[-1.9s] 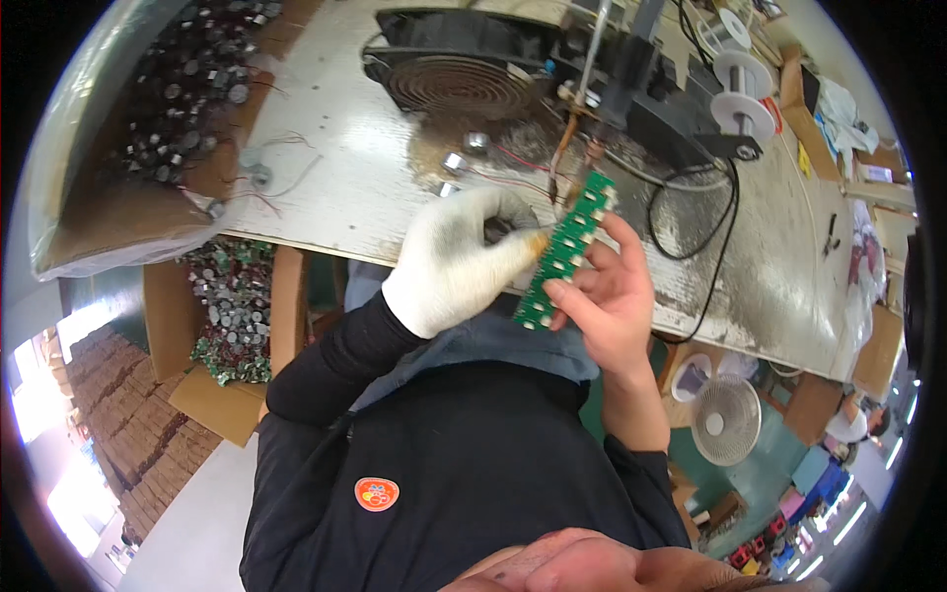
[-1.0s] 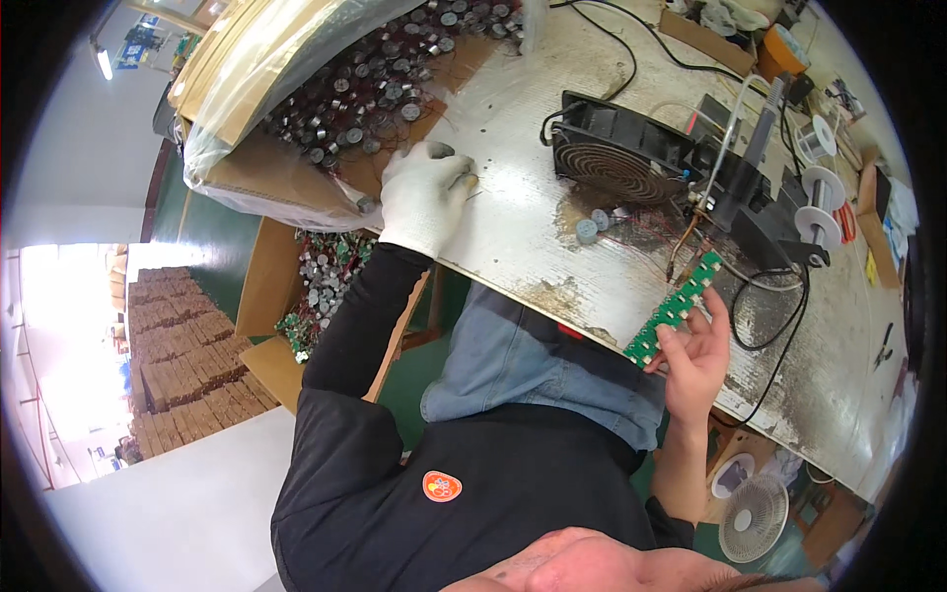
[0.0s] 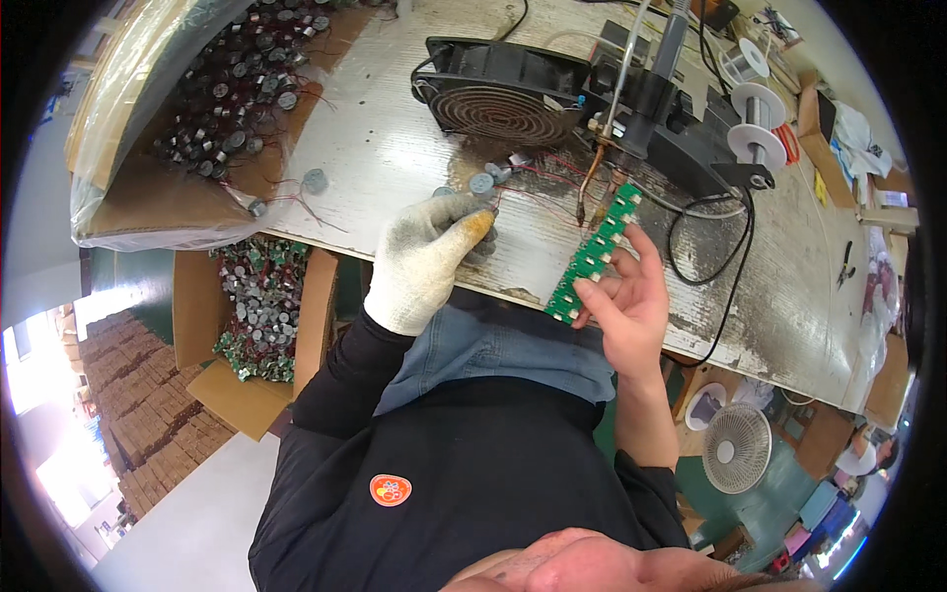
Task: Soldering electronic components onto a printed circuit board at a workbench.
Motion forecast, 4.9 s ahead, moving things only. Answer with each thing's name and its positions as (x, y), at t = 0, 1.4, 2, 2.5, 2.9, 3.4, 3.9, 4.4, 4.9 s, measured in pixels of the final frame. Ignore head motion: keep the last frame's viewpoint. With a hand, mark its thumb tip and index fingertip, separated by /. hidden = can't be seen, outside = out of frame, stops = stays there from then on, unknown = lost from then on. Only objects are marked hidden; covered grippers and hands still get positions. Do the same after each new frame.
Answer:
left hand: (484, 217)/(492, 213) (563, 241)/(559, 239) (561, 248)/(552, 251) (563, 242)/(556, 241) (561, 244)/(553, 247) (559, 245)/(554, 246) (561, 246)/(557, 250) (557, 243)/(555, 252) (557, 237)/(559, 249)

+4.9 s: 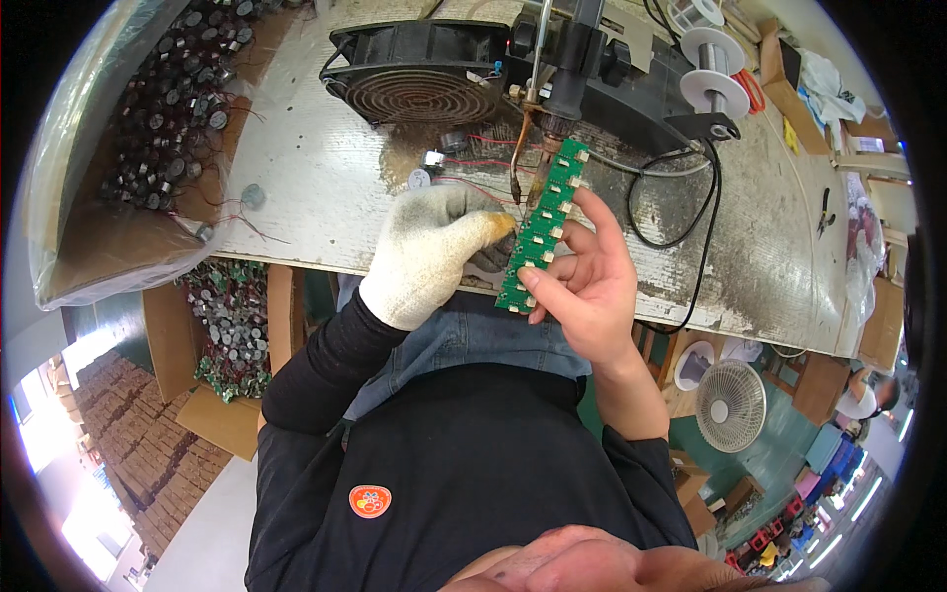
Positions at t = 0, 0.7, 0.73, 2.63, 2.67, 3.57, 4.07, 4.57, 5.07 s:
green circuit board strip: (545, 225) (547, 222) (547, 221) (563, 212) (562, 211) (558, 207) stops
round silver component with wires: (253, 197) (253, 197) (253, 197) hidden hidden hidden hidden (422, 218) (422, 219)
left hand: (500, 217)/(506, 229) (481, 226)/(480, 220) (472, 228)/(470, 210) (289, 184)/(283, 182) (288, 182)/(285, 178) (409, 223)/(391, 185) (458, 239)/(457, 220) (502, 260)/(507, 238) (506, 256)/(511, 242)
right hand: (532, 275)/(570, 188) (534, 267)/(571, 187) (535, 264)/(573, 186) (551, 249)/(585, 182) (550, 248)/(584, 182) (543, 254)/(581, 181) (542, 262)/(581, 182) (548, 247)/(574, 180) (531, 262)/(568, 180)

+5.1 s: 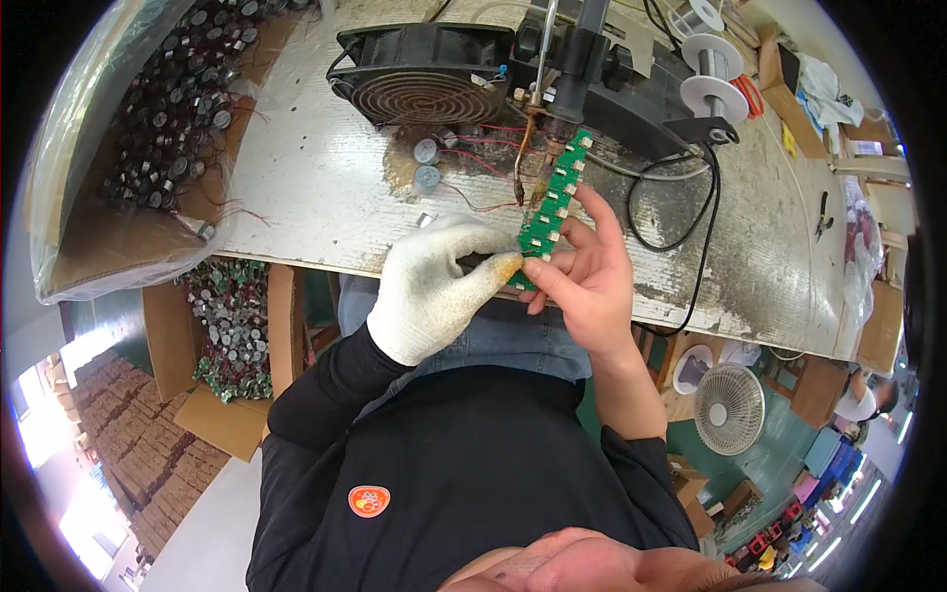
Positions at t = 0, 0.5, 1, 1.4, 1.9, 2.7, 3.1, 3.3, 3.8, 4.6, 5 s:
green circuit board strip: (553, 209) (554, 206) (553, 211) (553, 208) (555, 208) (558, 206) (555, 207) (555, 208) (557, 206) (556, 199) (573, 198)
left hand: (508, 259)/(513, 245) (508, 263)/(507, 248) (505, 252)/(503, 240) (505, 250)/(501, 230) (507, 246)/(501, 228) (508, 246)/(502, 231) (507, 245)/(500, 235) (502, 237)/(495, 233) (505, 235)/(501, 234) (457, 245)/(451, 199) (272, 235)/(259, 213)

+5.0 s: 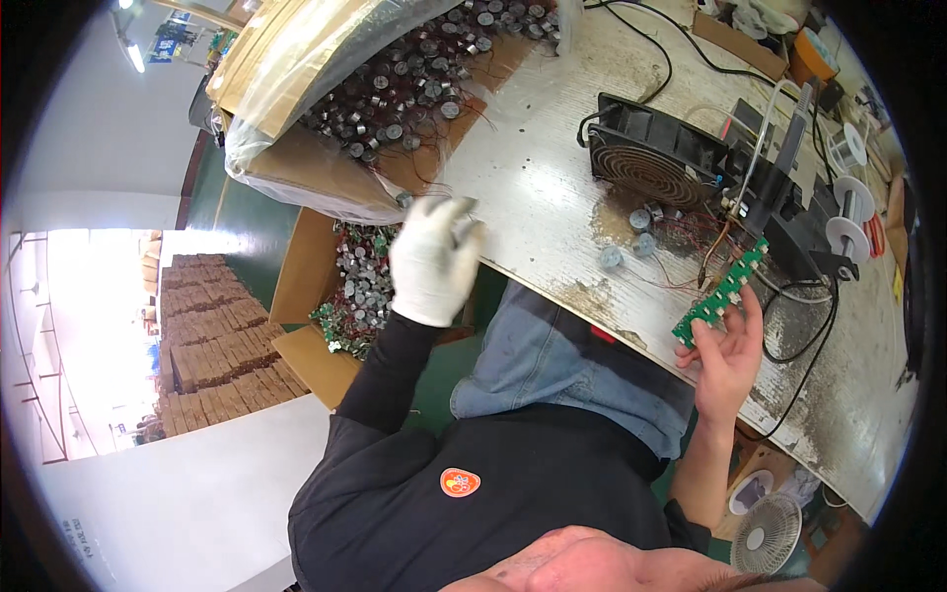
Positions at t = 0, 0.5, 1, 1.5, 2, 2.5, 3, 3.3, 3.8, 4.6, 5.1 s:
left hand: (472, 228)/(467, 204) (425, 200)/(432, 194) (496, 202)/(501, 191) (626, 292)/(624, 286) (672, 302)/(666, 303) (676, 299)/(669, 299) (674, 301)/(669, 299) (673, 303)/(663, 304) (676, 299)/(667, 303) (624, 317)/(645, 264) (459, 194)/(463, 176)

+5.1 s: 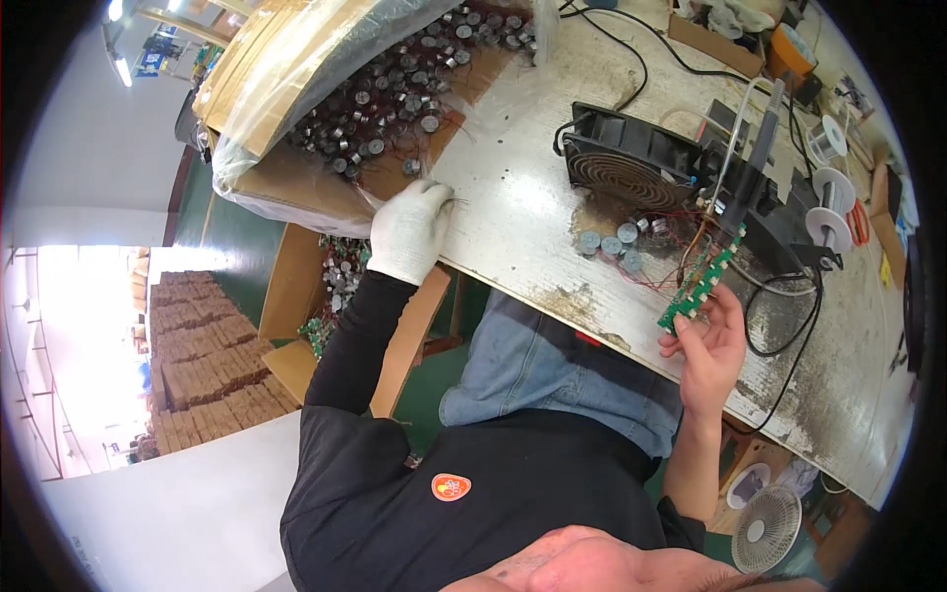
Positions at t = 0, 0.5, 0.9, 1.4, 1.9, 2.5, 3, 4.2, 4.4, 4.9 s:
green circuit board strip: (704, 281) (701, 282) (703, 283) (731, 302) (724, 279) (725, 278) (728, 276) (725, 277) stops
round silver component with wires: (411, 167) (487, 210) (567, 263) (630, 238) (603, 255) stops
left hand: (444, 207)/(447, 190) (508, 242)/(506, 222) (613, 316)/(615, 309) (637, 293)/(642, 284) (656, 305)/(651, 309) (647, 306)/(645, 306) (650, 302)/(647, 299) (648, 299)/(644, 301) stops
right hand: (682, 320)/(707, 283) (678, 324)/(707, 280) (677, 330)/(706, 284) (694, 340)/(725, 306) (689, 323)/(723, 279) (690, 320)/(727, 276) (693, 316)/(730, 272) (690, 320)/(727, 275) stops

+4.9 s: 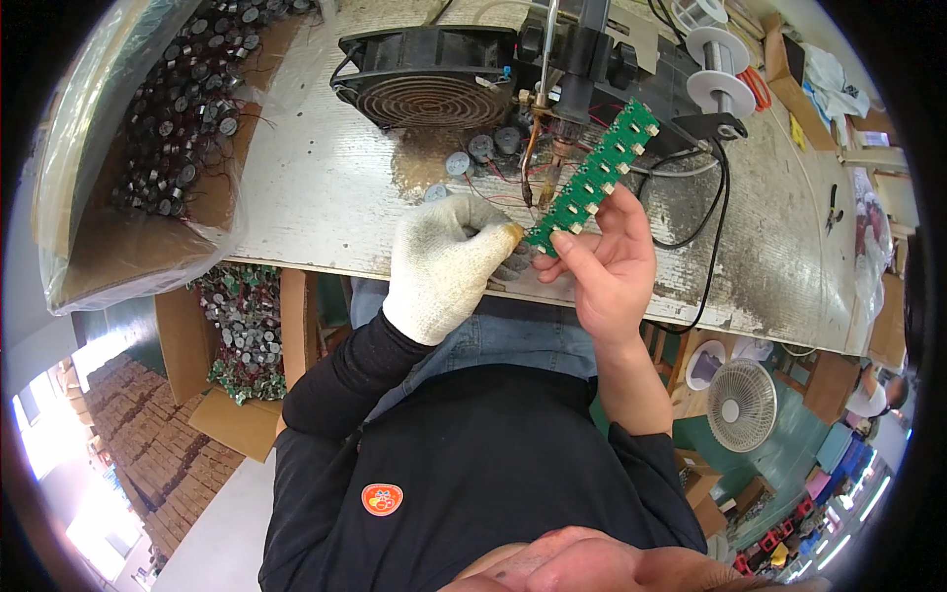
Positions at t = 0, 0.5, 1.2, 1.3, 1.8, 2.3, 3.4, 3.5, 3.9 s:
green circuit board strip: (595, 178) (626, 267) (711, 268) (701, 256) (679, 205) (682, 213) (705, 221) stops
left hand: (506, 228)/(506, 235) (522, 331)/(521, 283) (737, 289)/(737, 261) (734, 284)/(732, 254) (711, 240)/(717, 217) (711, 245)/(715, 217) (711, 248)/(709, 217) (711, 245)/(709, 218) (709, 240)/(705, 216)
right hand: (565, 240)/(598, 177) (609, 330)/(627, 265) (773, 281)/(771, 277) (762, 264)/(758, 265) (746, 212)/(723, 207) (727, 219)/(718, 211) (725, 215)/(717, 210) (726, 215)/(718, 209) (716, 220)/(718, 196)

